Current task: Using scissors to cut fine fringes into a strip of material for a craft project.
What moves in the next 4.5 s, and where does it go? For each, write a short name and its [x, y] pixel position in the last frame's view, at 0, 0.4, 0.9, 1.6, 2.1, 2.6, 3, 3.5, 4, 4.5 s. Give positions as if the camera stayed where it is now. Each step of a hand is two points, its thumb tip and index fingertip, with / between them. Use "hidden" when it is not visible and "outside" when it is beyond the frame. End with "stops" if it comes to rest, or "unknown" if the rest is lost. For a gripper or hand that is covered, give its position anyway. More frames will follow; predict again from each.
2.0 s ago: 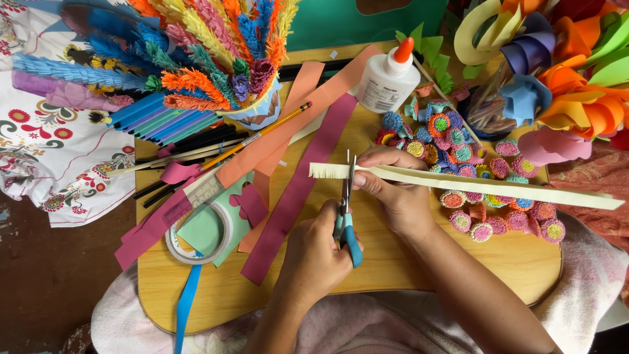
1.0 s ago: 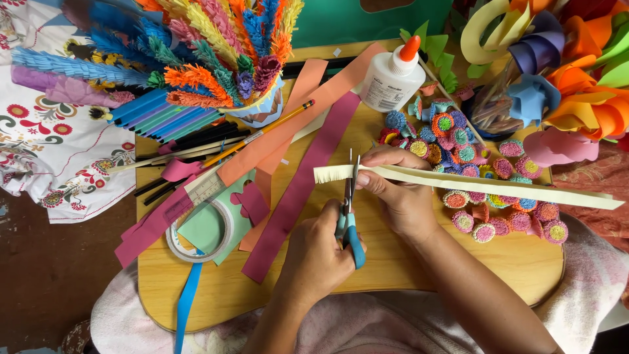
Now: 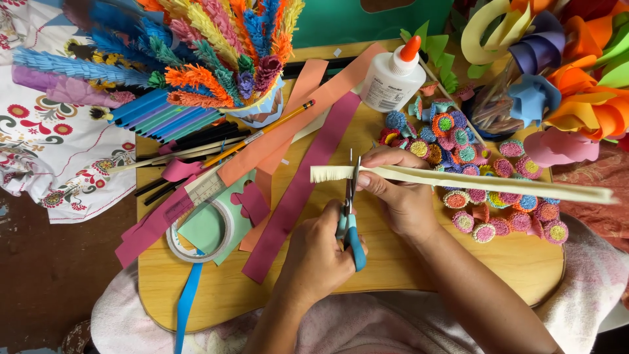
blue-handled scissors: [349, 209] [348, 209] [350, 211] [311, 208] [326, 210] [326, 208] [347, 218] [370, 211] [375, 199] [373, 200]
cream paper strip: [462, 181] [464, 183] [473, 184] [486, 184] [489, 183] [499, 196] [495, 190] [489, 183] [479, 176] [479, 176]
left hand: [359, 240]/[351, 222] [358, 240]/[350, 221] [365, 244]/[351, 216] [339, 238]/[315, 211] [342, 241]/[302, 225] [338, 235]/[306, 244] [365, 252]/[355, 217] [385, 244]/[372, 210] [390, 234]/[379, 192] [387, 233]/[373, 201]
right hand: [358, 180]/[366, 168] [357, 180]/[367, 168] [377, 172]/[382, 163] [392, 169]/[398, 161] [391, 168]/[398, 159] [394, 166]/[399, 159] [395, 162]/[409, 147] [393, 164]/[407, 151] [392, 164]/[404, 155] [388, 166]/[400, 155]

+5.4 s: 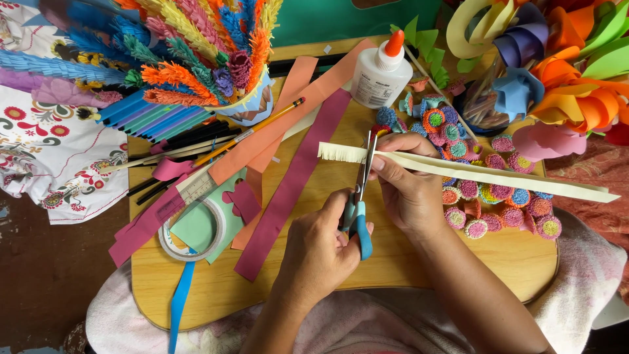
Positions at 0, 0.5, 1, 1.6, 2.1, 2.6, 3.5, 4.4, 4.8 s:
cream paper strip: [467, 173] [463, 171] [464, 171] [463, 170] [457, 168] [455, 168] [458, 171] [450, 166] [446, 165]
left hand: [369, 228]/[357, 209] [371, 233]/[359, 208] [367, 232]/[356, 211] [368, 235]/[357, 213] [368, 237]/[354, 214] [366, 233]/[352, 219] [363, 232]/[350, 222] [368, 240]/[357, 213] [369, 238]/[356, 218]

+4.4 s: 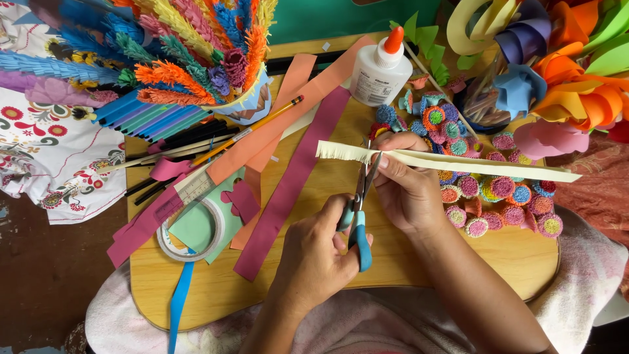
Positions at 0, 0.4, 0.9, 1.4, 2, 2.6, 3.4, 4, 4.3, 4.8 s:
left hand: [367, 240]/[356, 212] [369, 238]/[355, 217] [365, 238]/[353, 217] [363, 234]/[352, 220] [364, 239]/[350, 215] [367, 237]/[353, 215] [365, 231]/[354, 215] [367, 235]/[350, 221] stops

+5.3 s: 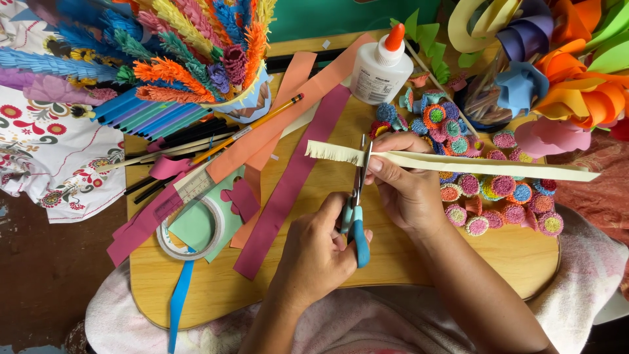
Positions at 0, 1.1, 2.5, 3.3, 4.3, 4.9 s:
left hand: [369, 236]/[351, 221] [367, 236]/[353, 218] [356, 229]/[348, 220] [366, 236]/[351, 224] [364, 235]/[353, 223] [358, 230]/[348, 224]

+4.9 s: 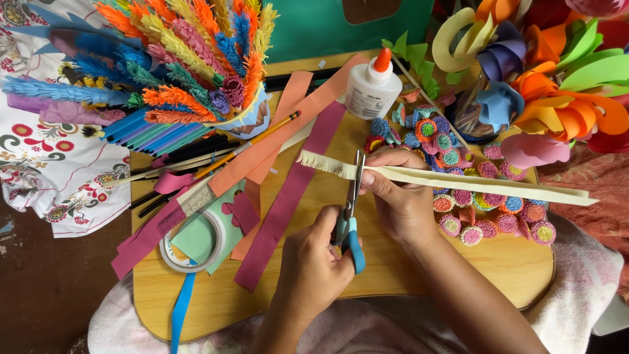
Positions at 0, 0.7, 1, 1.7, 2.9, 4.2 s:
cream paper strip: [447, 181] [436, 177] [444, 180] [434, 178] stops
left hand: [354, 241]/[344, 235] [360, 246]/[349, 233] stops

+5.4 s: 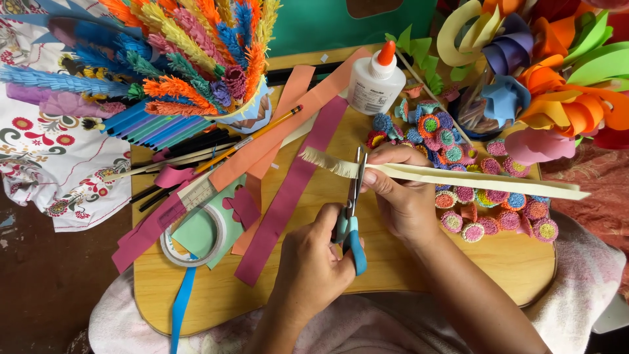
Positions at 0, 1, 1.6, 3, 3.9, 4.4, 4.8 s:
cream paper strip: [442, 177] [429, 175] [429, 174] [444, 170] [432, 169] [433, 171] [439, 173]
left hand: [358, 242]/[347, 230] [355, 245]/[351, 227] [359, 255]/[351, 229] [364, 247]/[357, 226] [361, 240]/[345, 228] stops
right hand: [365, 175]/[373, 164] [373, 180]/[381, 169] [378, 175]/[384, 164] [371, 167]/[371, 157] [364, 171]/[369, 163] stops

